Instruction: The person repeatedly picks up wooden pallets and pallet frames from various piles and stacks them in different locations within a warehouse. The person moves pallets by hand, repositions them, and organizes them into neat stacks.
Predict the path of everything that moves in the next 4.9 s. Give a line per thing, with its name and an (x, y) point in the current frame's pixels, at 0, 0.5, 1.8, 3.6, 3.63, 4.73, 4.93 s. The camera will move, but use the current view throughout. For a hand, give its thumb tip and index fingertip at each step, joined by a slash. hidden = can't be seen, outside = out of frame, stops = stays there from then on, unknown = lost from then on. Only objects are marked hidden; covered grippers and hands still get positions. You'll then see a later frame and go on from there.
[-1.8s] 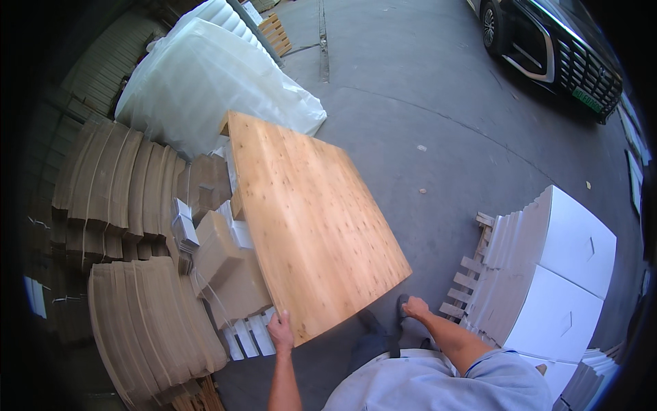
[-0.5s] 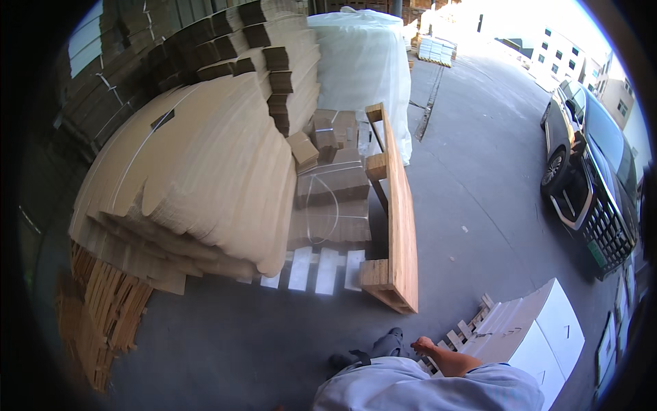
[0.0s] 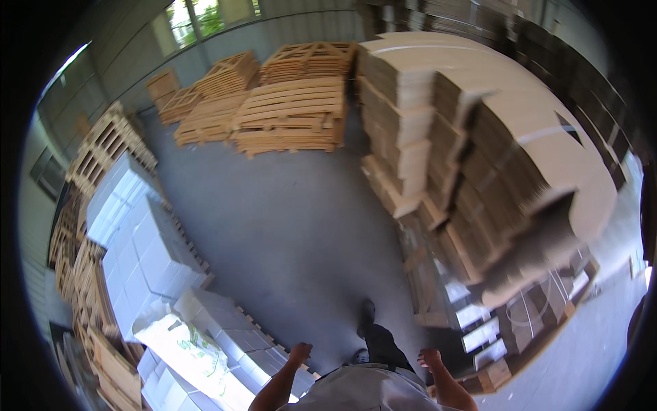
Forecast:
left hand: (311, 349)/(310, 350) (289, 334)/(293, 338) (216, 243)/(219, 246) (152, 165)/(153, 167) (151, 162)/(152, 164) (151, 130)/(152, 133) (150, 130)/(151, 132)
right hand: (419, 351)/(418, 353) (367, 272)/(369, 275) (263, 174)/(264, 176) (190, 135)/(191, 137) (191, 135)/(192, 137) (173, 120)/(174, 122) (174, 119)/(175, 121)

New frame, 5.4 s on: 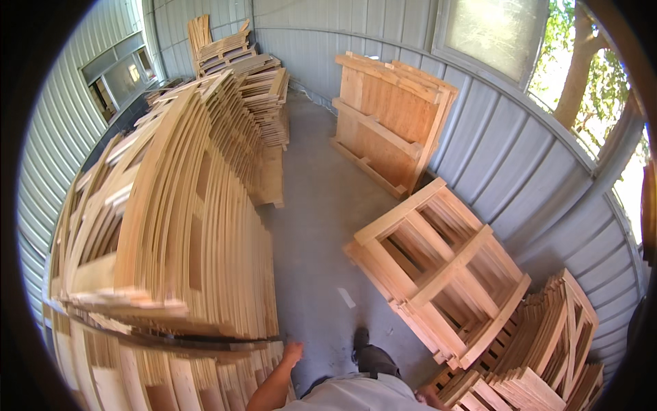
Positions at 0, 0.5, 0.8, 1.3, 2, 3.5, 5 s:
left hand: (304, 344)/(303, 348) (286, 256)/(284, 263) (283, 205)/(282, 213) (283, 161)/(284, 167) (280, 91)/(279, 93) (281, 95)/(274, 96) (253, 86)/(251, 90)
right hand: (416, 385)/(413, 389) (376, 234)/(373, 240) (368, 256)/(367, 260) (365, 170)/(365, 174) (322, 103)/(322, 107) (307, 77)/(308, 78) (277, 81)/(279, 81)

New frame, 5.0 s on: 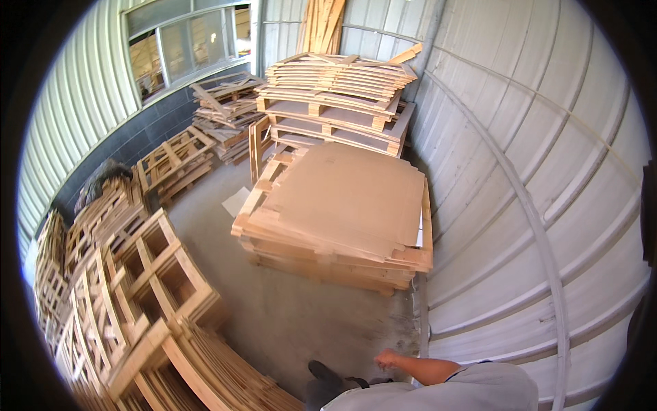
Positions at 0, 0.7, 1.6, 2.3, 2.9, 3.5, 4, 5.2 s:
left hand: (279, 403)/(269, 403) (239, 350)/(241, 357) (173, 262)/(175, 268) (178, 240)/(180, 248) (195, 182)/(194, 187) (214, 163)/(213, 168) (202, 185)/(203, 191) (206, 173)/(206, 178)
right hand: (372, 358)/(376, 363) (325, 292)/(329, 296) (267, 250)/(270, 253) (260, 222)/(262, 227) (250, 158)/(250, 162) (264, 83)/(267, 86) (300, 62)/(307, 62) (314, 71)/(318, 76)

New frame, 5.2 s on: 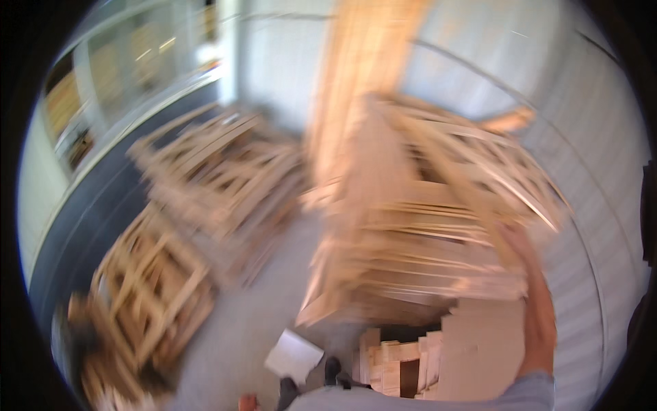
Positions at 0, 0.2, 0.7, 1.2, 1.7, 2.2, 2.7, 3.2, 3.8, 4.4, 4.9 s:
wooden frame with diagonal braces: (470, 159) (484, 165) (497, 167) (501, 154) (492, 161) (492, 163) (475, 172) (483, 213) (485, 202) (479, 198) (480, 198)
left hand: (258, 390)/(261, 396) (268, 362)/(271, 367) (290, 346)/(290, 349) (289, 349)/(288, 350) (277, 361)/(277, 361) (267, 363)/(267, 362) (256, 351)/(256, 355) (272, 309)/(278, 317) (344, 291)/(354, 287) (338, 288)/(343, 282) (336, 289)/(342, 283)
right hand: (500, 225)/(497, 230) (492, 223)/(491, 230) (474, 239)/(489, 219) (532, 219)/(537, 203) (507, 240)/(526, 231) (519, 251)/(515, 252) (438, 256)/(433, 254) (403, 370)/(399, 359) (371, 346)/(368, 338) (371, 343)/(362, 337) (451, 321)/(454, 316)

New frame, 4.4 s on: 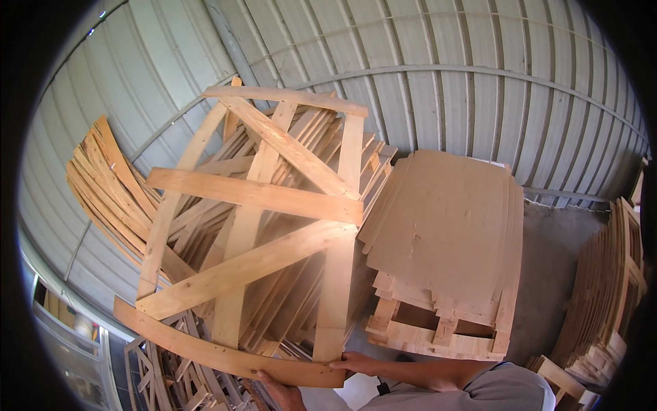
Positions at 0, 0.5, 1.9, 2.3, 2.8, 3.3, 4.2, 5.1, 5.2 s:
wooden frame with diagonal braces: (253, 199) (254, 199) (349, 254) (418, 284) (454, 270) (458, 252) (434, 266) stops
left hand: (259, 374)/(264, 362) (259, 375)/(265, 363) outside outside outside (445, 386)/(447, 386) outside outside outside
right hand: (331, 363)/(329, 363) (335, 294)/(337, 283) (336, 347)/(355, 344) (398, 378)/(416, 378) (456, 350)/(468, 346) (490, 290)/(495, 277) (481, 363)/(481, 352) (425, 394)/(427, 391) (418, 399)/(420, 396)

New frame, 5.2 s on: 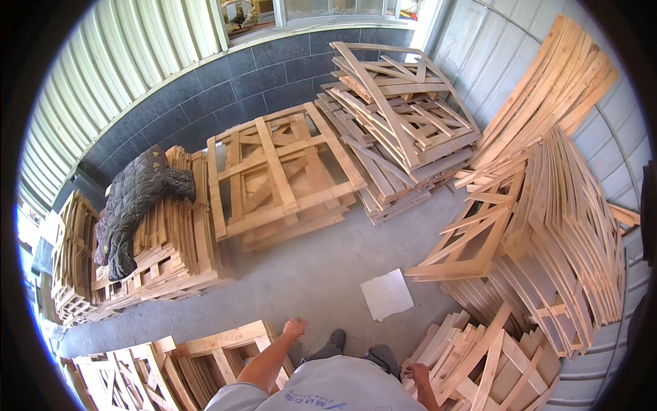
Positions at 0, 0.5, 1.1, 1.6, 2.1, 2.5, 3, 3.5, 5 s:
wooden frame with cross-shaped grid slats: (273, 159) (273, 159) (273, 159) (273, 159) (271, 164) (272, 166) (261, 143) (230, 132) (191, 171)
left hand: (305, 322)/(302, 327) (291, 322)/(291, 331) (269, 278)/(270, 284) (261, 265)/(263, 271) (290, 299)/(294, 306) (293, 294)/(298, 301) (288, 255)/(293, 261) (269, 232)/(271, 237) (249, 250)/(250, 257)
right hand: (410, 364)/(409, 365) (406, 307)/(405, 311) (372, 229)/(373, 234) (366, 212)/(369, 216) (358, 181)/(369, 179) (359, 175)/(365, 181) (340, 138)/(342, 143) (262, 106)/(268, 112) (360, 209)/(363, 215)

